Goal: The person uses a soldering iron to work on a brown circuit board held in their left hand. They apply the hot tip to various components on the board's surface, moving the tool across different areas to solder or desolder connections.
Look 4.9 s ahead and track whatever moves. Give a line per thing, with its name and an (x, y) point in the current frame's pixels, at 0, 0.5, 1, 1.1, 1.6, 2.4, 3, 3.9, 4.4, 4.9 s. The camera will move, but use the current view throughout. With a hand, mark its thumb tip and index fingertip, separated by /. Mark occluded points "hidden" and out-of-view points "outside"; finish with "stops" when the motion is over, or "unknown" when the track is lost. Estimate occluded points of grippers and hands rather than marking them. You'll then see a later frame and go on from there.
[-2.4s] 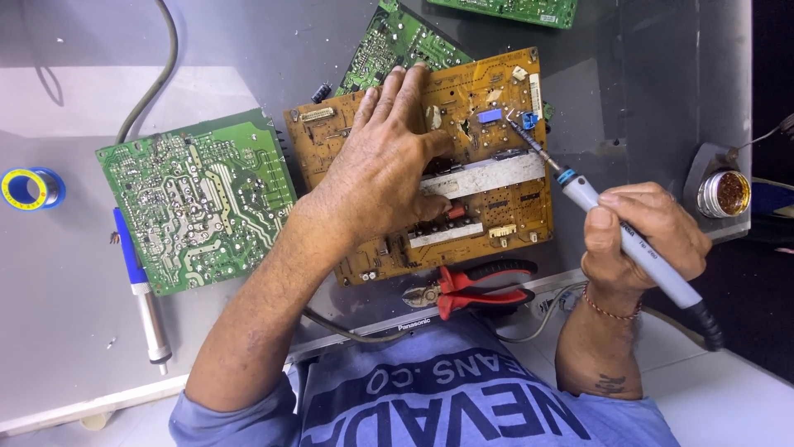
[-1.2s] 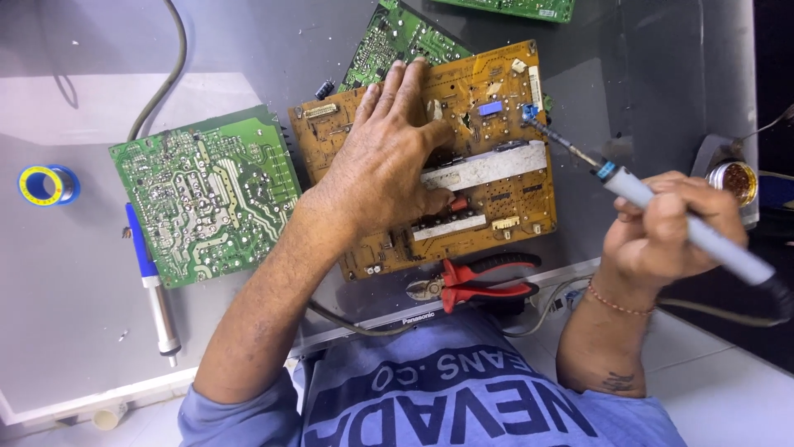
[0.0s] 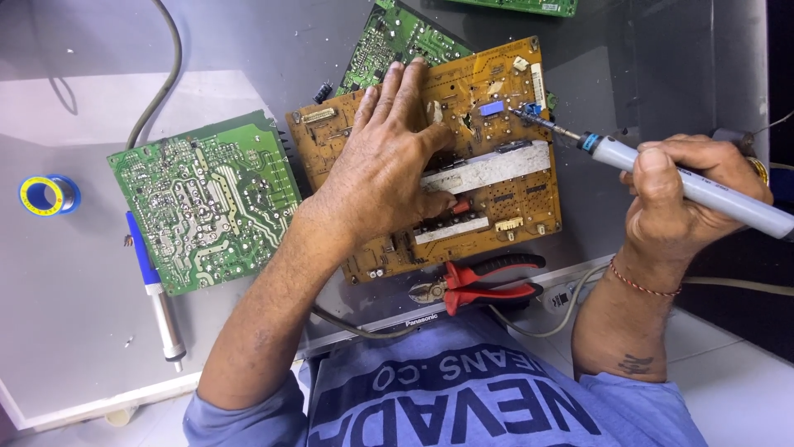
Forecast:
grey soldering iron: (658, 171) (664, 141) (661, 84) (661, 85) (664, 94) (679, 105) (670, 113) (669, 90) (672, 101) (658, 101)
right hand: (651, 149)/(655, 155) (632, 116)/(644, 117) (618, 77)/(634, 69) (609, 83)/(628, 71) (618, 81)/(634, 76) (660, 89)/(675, 87) (615, 83)/(631, 83) (628, 60)/(643, 68) (629, 69)/(640, 74) (589, 74)/(608, 82)

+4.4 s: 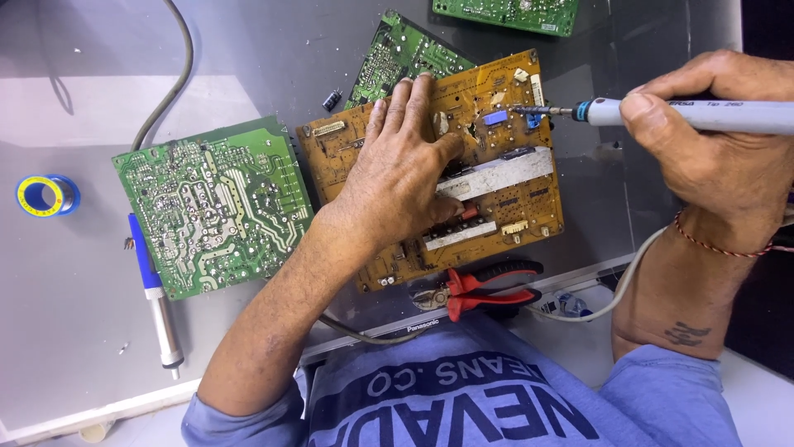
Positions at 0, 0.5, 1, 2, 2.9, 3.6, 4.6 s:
grey soldering iron: (670, 114) (661, 113) (655, 93) (663, 141) (684, 123) (666, 114) (661, 69)
left hand: (448, 209)/(451, 145) (449, 208)/(454, 139) (453, 209)/(456, 134) (460, 213)/(452, 116) (460, 212)/(450, 112) (458, 213)/(450, 113) (462, 215)/(451, 119)
right hand: (631, 84)/(640, 90) (598, 87)/(614, 95) (585, 73)/(611, 82) (598, 105)/(620, 116) (643, 91)/(660, 94) (609, 75)/(622, 87) (587, 51)/(612, 62)

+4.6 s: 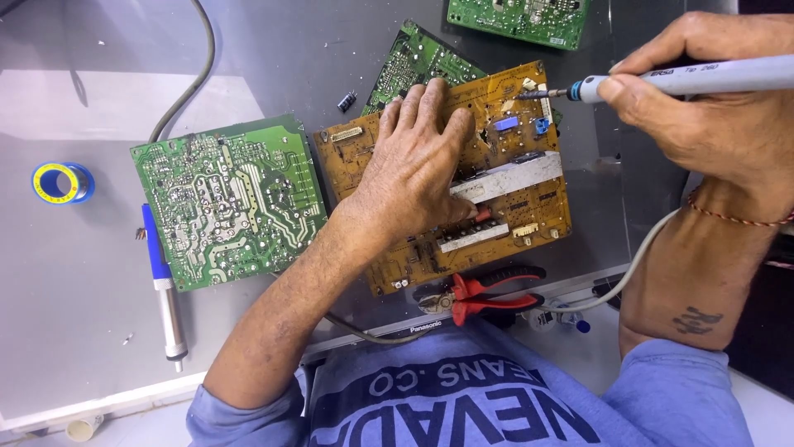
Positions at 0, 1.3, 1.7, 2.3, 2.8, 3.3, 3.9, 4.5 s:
grey soldering iron: (664, 82) (694, 107) (699, 125) (685, 118) stops
right hand: (595, 62)/(618, 73) (657, 82)/(671, 82) (659, 92)/(676, 94) (631, 77)/(645, 88) stops

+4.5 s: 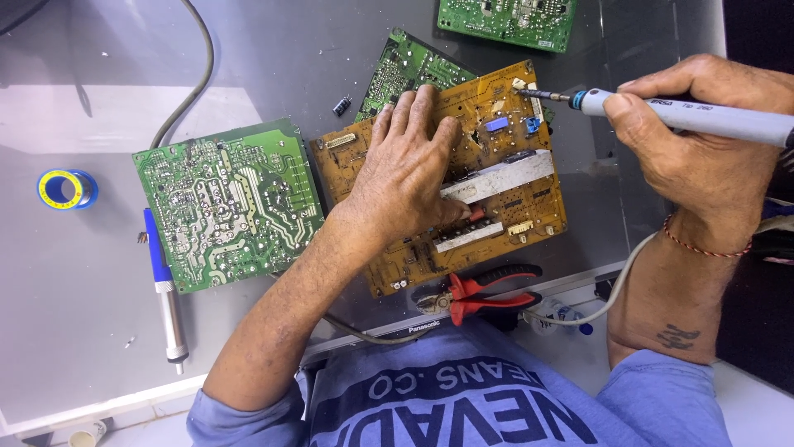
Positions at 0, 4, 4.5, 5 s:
grey soldering iron: (664, 112) hidden hidden (666, 172)
left hand: (460, 215)/(450, 123) (488, 408)/(488, 408) outside (501, 311)/(500, 300)

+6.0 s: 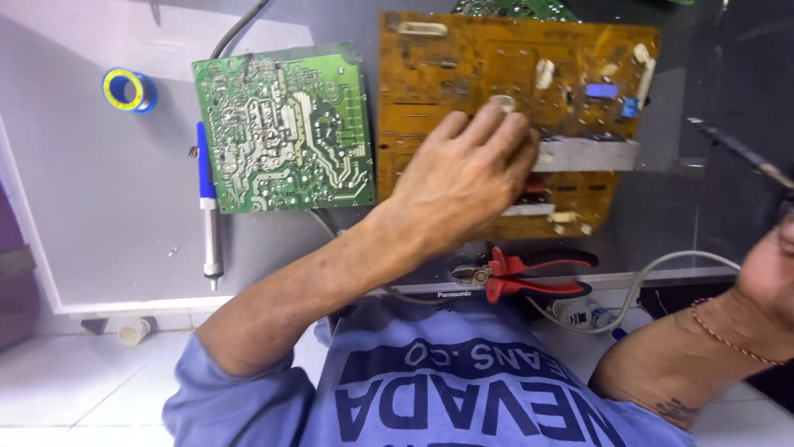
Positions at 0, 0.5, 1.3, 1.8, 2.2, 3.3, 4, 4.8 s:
grey soldering iron: (763, 168) (737, 167) (727, 90) (689, 58) (680, 62) (654, 66) (648, 69) (655, 70)
brown circuit board: (509, 127) (442, 120) (413, 91) (424, 98) (423, 106) (422, 105) (421, 99) (417, 101)
left hand: (512, 174)/(525, 132) (449, 157)/(448, 110) (429, 118)/(451, 71) (429, 125)/(443, 72) (446, 142)/(456, 77) (446, 121)/(467, 88) (432, 116)/(464, 88) (432, 121)/(464, 87)
right hand: outside (792, 188)/(784, 162) outside/(784, 76) (759, 23)/(733, 64) (751, 30)/(738, 65) (695, 36)/(674, 42) (688, 50)/(663, 43) (690, 50)/(670, 55)

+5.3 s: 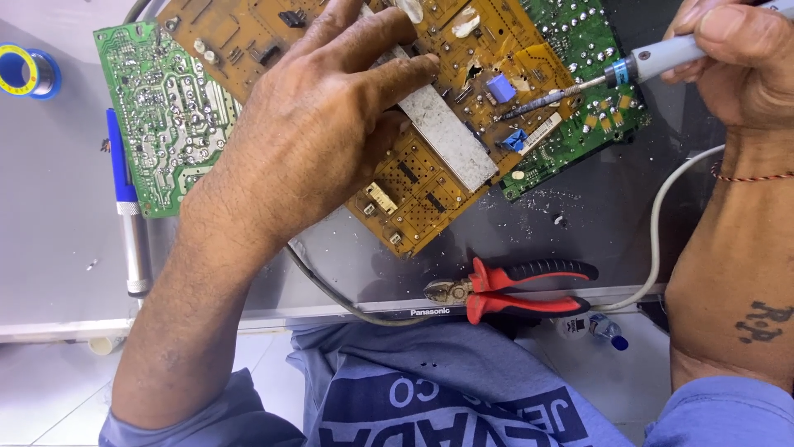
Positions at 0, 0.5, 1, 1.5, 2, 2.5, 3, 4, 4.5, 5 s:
grey soldering iron: (664, 57) (666, 55) (670, 57) (668, 64) (665, 213) (580, 278) (693, 159) (701, 66) (671, 73) (676, 68)
left hand: (393, 110)/(433, 64) (388, 107)/(431, 60) (392, 109)/(429, 65) (400, 120)/(430, 69) (412, 137)/(421, 76) (406, 127)/(426, 62) (404, 128)/(420, 76) (413, 128)/(429, 48) (417, 127)/(426, 42) (418, 129)/(425, 40)
right hand: (709, 29)/(678, 28) (715, 24)/(686, 24) (721, 23)/(691, 25) (717, 32)/(701, 25) (648, 207)/(665, 188) (555, 259)/(567, 248) (737, 153)/(747, 168) (752, 35)/(733, 42) (715, 40)/(697, 47) (722, 37)/(706, 43)

